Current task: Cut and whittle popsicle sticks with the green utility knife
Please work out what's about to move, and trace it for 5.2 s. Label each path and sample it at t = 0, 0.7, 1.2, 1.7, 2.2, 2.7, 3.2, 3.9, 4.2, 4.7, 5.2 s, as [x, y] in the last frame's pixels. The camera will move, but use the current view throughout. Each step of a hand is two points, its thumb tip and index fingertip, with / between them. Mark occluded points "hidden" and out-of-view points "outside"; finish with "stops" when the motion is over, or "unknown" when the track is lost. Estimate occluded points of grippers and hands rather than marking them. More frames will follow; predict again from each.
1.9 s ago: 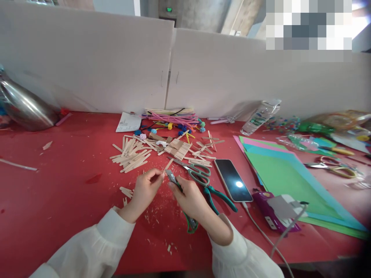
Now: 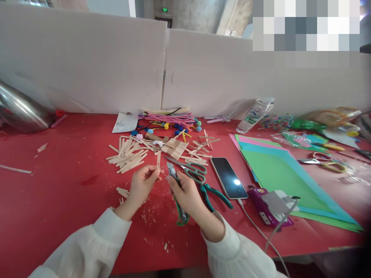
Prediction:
whittled popsicle stick: [158, 161] [166, 172] [170, 172] [157, 159] [158, 159] [154, 157] [153, 155] [151, 158] [151, 157] [148, 157] [153, 156]
crossed popsicle stick piece: [200, 148] [200, 148] [200, 148] [200, 148] [200, 148] [196, 150] [188, 145] [166, 160] [167, 161] [171, 165] [171, 163]
left hand: [160, 170]/[159, 173] [168, 178]/[165, 185] [171, 183]/[168, 185] [157, 164]/[153, 172] [161, 164]/[156, 171] [157, 164]/[154, 167] [157, 165]/[154, 168] [155, 165]/[154, 166] [155, 164]/[152, 165] [153, 162]/[151, 165] [156, 164]/[153, 163]
right hand: [166, 178]/[173, 186] [167, 174]/[169, 179] [168, 172]/[173, 178] [178, 164]/[176, 161] [208, 156]/[209, 153] [197, 147]/[199, 144] [186, 146]/[187, 142] [167, 161]/[165, 159] [166, 158]/[165, 161] [169, 165]/[168, 165] [169, 163]/[169, 167]

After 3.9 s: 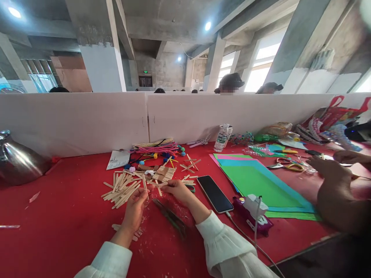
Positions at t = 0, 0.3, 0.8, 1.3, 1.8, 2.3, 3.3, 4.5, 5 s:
whittled popsicle stick: [145, 185] [144, 185] [143, 185] [146, 184] [150, 185] [148, 184] [149, 185] [154, 188] [153, 188]
right hand: [160, 188]/[159, 187] [159, 185]/[159, 189] [160, 189]/[160, 191] stops

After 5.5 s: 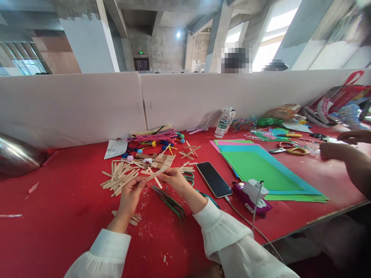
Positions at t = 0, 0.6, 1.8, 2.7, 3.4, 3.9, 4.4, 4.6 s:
whittled popsicle stick: [152, 177] [143, 178] [146, 174] [148, 174] [150, 180] [151, 180] [150, 176] [151, 175]
crossed popsicle stick piece: [155, 177] [156, 174] [178, 156] hidden hidden hidden hidden hidden
flat popsicle stick: hidden hidden hidden [165, 161] [142, 177] [147, 174] stops
left hand: [147, 180]/[146, 179] [145, 178]/[143, 179] [144, 178]/[142, 179] [148, 180]/[145, 181] [153, 182]/[147, 184] stops
right hand: [156, 175]/[158, 180] [156, 175]/[155, 173] [181, 153]/[183, 151] [169, 164]/[169, 162] [169, 169]/[169, 168] unknown

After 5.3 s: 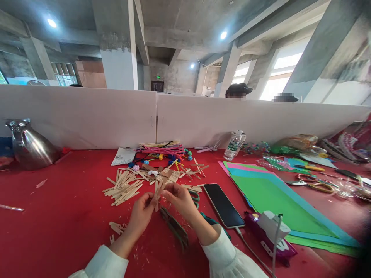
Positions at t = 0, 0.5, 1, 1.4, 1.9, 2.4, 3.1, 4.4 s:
whittled popsicle stick: [158, 194] [155, 188] [154, 186] [154, 185] [158, 185] [159, 186] [158, 185] [155, 186]
flat popsicle stick: [156, 190] [145, 185] [142, 189] [141, 189] [150, 189] [153, 189] [151, 189] [148, 191]
left hand: [160, 196]/[158, 203] [153, 192]/[150, 195] [153, 191]/[149, 191] [152, 190]/[148, 190] [155, 194]/[155, 186] [157, 196]/[158, 187] [157, 194]/[155, 195] [158, 192]/[158, 192]
right hand: [161, 193]/[162, 194] [174, 181]/[175, 181] [169, 192]/[170, 194] [167, 194]/[169, 199] [162, 195]/[160, 192] [162, 195]/[157, 195] [160, 196]/[157, 200] [161, 195]/[156, 192]

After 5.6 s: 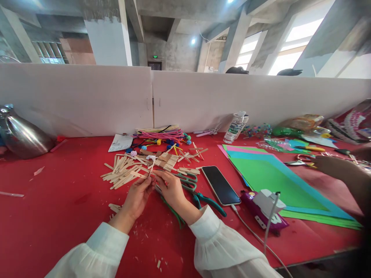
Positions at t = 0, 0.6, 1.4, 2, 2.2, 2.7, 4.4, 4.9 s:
whittled popsicle stick: [151, 170] [151, 170] [153, 171] [154, 170] [157, 171] [156, 172] hidden [163, 183]
flat popsicle stick: [139, 176] [134, 187] [135, 187] [131, 183] [133, 180] [144, 194] [141, 188] hidden
thin popsicle stick: [156, 175] [157, 175] [158, 176] [146, 171] [147, 173] [148, 171] hidden [171, 165]
left hand: [154, 177]/[151, 177] [153, 179]/[151, 176] [154, 178]/[151, 176] [153, 176]/[152, 180] [152, 176]/[151, 184] [152, 178]/[153, 184] [155, 179]/[151, 189] [156, 180]/[158, 179]
right hand: [156, 177]/[150, 173] [156, 177]/[150, 174] [157, 178]/[152, 176] [156, 178]/[152, 176] [159, 177]/[154, 175] [159, 180]/[155, 178] [148, 192]/[145, 180] [172, 168]/[164, 171]

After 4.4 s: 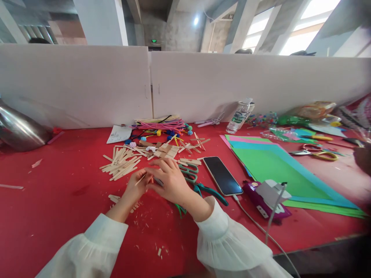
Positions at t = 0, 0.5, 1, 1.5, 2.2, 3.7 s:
whittled popsicle stick: hidden [163, 174] [149, 164] [143, 159] stops
thin popsicle stick: hidden [171, 156] [159, 161] [152, 167] [152, 167] [148, 167]
left hand: [155, 170]/[150, 180] [156, 171]/[157, 170] [151, 168]/[147, 172] [145, 163]/[142, 167] [147, 166]/[143, 168] [145, 165]/[141, 166]
right hand: [147, 184]/[143, 171] [171, 159]/[163, 163] [165, 163]/[165, 167] [158, 173]/[157, 178] [156, 173]/[154, 177] [157, 175]/[151, 170]

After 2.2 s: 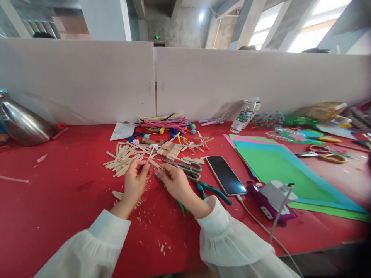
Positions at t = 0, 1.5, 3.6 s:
right hand: [159, 171]/[157, 174] [161, 172]/[154, 168] [166, 164]/[160, 157]

